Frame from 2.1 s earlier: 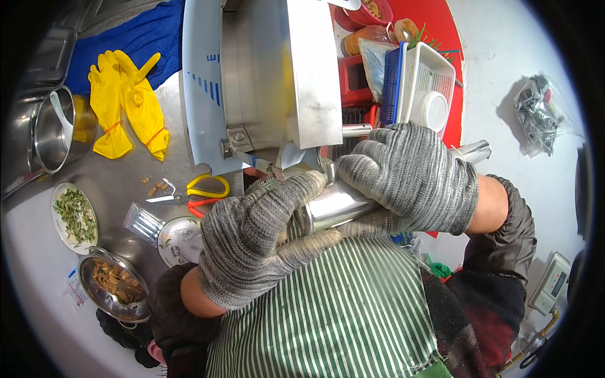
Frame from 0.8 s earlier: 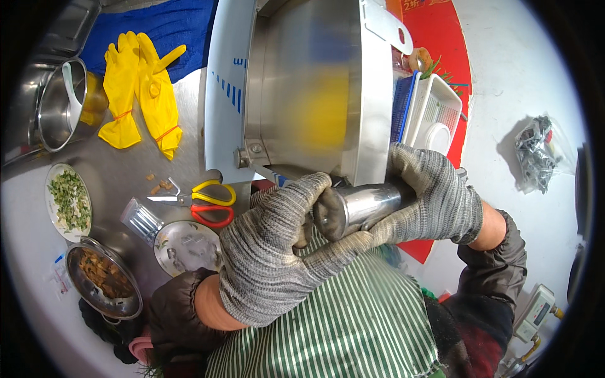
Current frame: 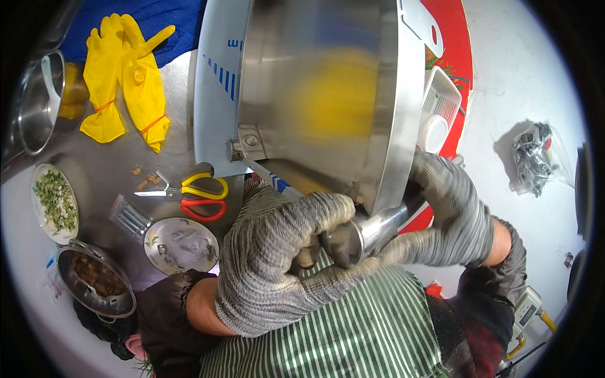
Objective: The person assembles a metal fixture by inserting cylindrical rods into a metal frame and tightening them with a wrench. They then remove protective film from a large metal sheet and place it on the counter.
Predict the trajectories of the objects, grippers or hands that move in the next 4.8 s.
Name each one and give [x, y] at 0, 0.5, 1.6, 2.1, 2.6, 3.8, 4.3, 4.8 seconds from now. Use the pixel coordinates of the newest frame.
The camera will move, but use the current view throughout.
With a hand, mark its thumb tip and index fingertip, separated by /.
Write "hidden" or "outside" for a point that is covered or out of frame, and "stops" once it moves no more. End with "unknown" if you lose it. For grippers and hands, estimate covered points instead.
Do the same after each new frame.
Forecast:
thick stainless steel tube leg: [401, 212] [406, 208] [403, 209] [390, 245] [397, 215] [394, 228] [393, 230] [402, 219]
small steel bolt: hidden [300, 221] hidden [292, 109] hidden hidden [356, 166] hidden
left hand: [353, 280]/[333, 211] [369, 278]/[360, 162] [331, 240]/[334, 127] [302, 103]/[315, 104] [315, 124]/[321, 122] [343, 174]/[349, 157] [341, 172]/[352, 160] [351, 172]/[346, 161]
right hand: [383, 269]/[378, 173] [384, 281]/[389, 168] [395, 272]/[376, 145] [378, 274]/[357, 170] [389, 269]/[369, 153] [389, 280]/[368, 160] [390, 283]/[365, 168] [382, 266]/[363, 167]

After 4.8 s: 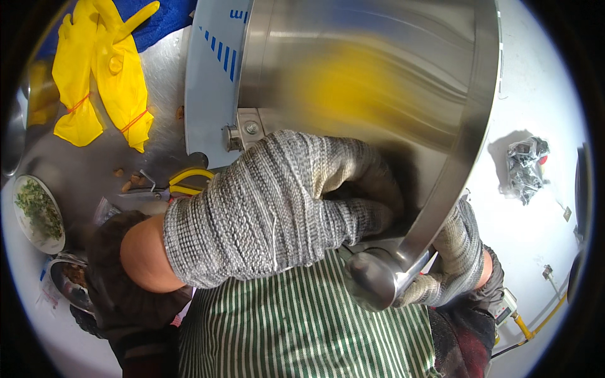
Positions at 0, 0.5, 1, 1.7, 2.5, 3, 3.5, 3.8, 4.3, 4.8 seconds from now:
thick stainless steel tube leg: [413, 265] [429, 245] [448, 240] [442, 222] [442, 203] [439, 203] [440, 220] [437, 221] stops
left hand: [375, 222]/[365, 196] [360, 213]/[381, 173] [324, 184]/[316, 160] [349, 211]/[360, 157] [334, 164]/[342, 131] [325, 186]/[350, 138] [314, 147]/[326, 122] [345, 188]/[369, 153] [359, 203]/[386, 167] [394, 233]/[376, 139]
right hand: [387, 298]/[386, 212] [389, 300]/[384, 205] [386, 288]/[386, 182] [378, 269]/[383, 161] [365, 242]/[380, 144] [365, 245]/[384, 155] [376, 251]/[389, 176] [377, 264]/[376, 164] [371, 262]/[381, 147] [378, 262]/[388, 159]

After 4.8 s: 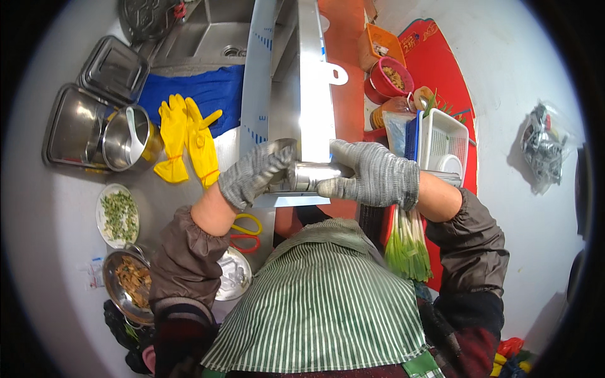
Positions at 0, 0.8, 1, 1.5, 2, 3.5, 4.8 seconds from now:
thick stainless steel tube leg: [373, 177] [371, 183] [384, 196] [419, 244] [420, 247] [311, 162] [389, 155]
left hand: [300, 156]/[318, 149] [311, 166]/[318, 166] [306, 166]/[318, 156] [310, 188]/[321, 170] [315, 181]/[325, 159] [258, 155]/[264, 141] [288, 126]/[288, 121]
right hand: [319, 194]/[332, 159] [330, 203]/[323, 152] [335, 214]/[321, 156] [372, 251]/[332, 193] [362, 236]/[326, 178] [318, 177]/[320, 155] [324, 143]/[322, 129]

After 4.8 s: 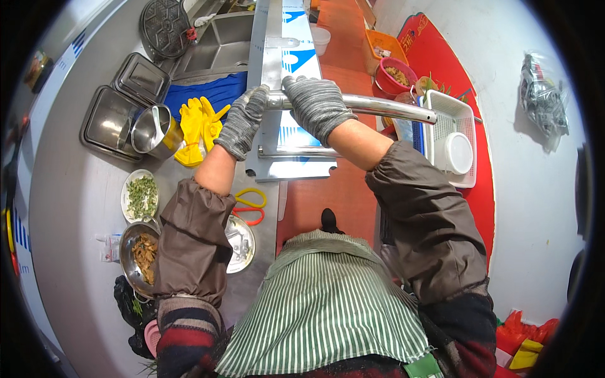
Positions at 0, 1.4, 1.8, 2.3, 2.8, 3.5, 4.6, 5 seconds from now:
left hand: [266, 90]/[270, 92] [261, 101]/[264, 104] [256, 110]/[259, 112] [251, 116]/[254, 117] [243, 126]/[245, 124] [244, 131]/[246, 128] [249, 129]/[249, 124] [252, 119]/[251, 114]
right hand: [298, 103]/[295, 92] [256, 252]/[249, 250] [255, 243]/[252, 241] [265, 255]/[247, 251] [265, 273]/[242, 264] [269, 277]/[248, 267] [258, 283]/[239, 269] [264, 268]/[255, 253]

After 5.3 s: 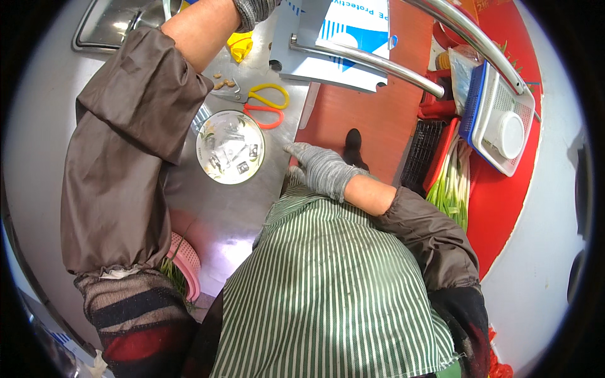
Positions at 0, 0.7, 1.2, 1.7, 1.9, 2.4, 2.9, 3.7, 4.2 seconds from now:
right hand: [293, 165]/[288, 146] [241, 91]/[244, 87] [244, 95]/[246, 90] [317, 112]/[315, 106] [319, 116]/[316, 110] [316, 87]/[313, 82] outside outside outside

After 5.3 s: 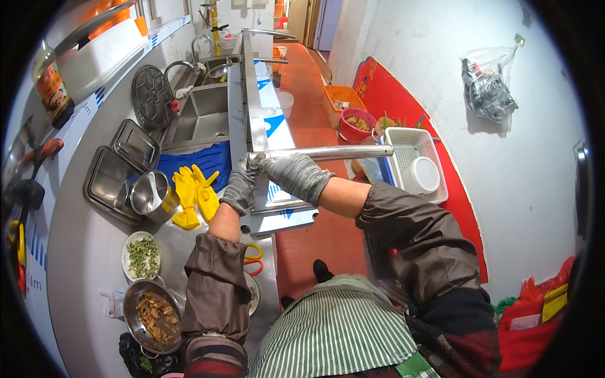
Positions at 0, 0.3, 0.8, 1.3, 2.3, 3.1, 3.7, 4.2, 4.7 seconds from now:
left hand: [257, 156]/[263, 156] [254, 154]/[262, 155] [263, 157]/[262, 159] [265, 152]/[264, 154] [260, 156]/[249, 144] [260, 159]/[254, 145] [264, 160]/[259, 149] [263, 161]/[257, 150] [271, 163]/[264, 153]
right hand: [266, 169]/[266, 166] [271, 175]/[268, 167] [274, 160]/[276, 157] [271, 152]/[277, 170] [273, 157]/[272, 165] [256, 164]/[266, 173] [281, 179]/[273, 170] [257, 172]/[268, 177] [286, 169]/[281, 165]

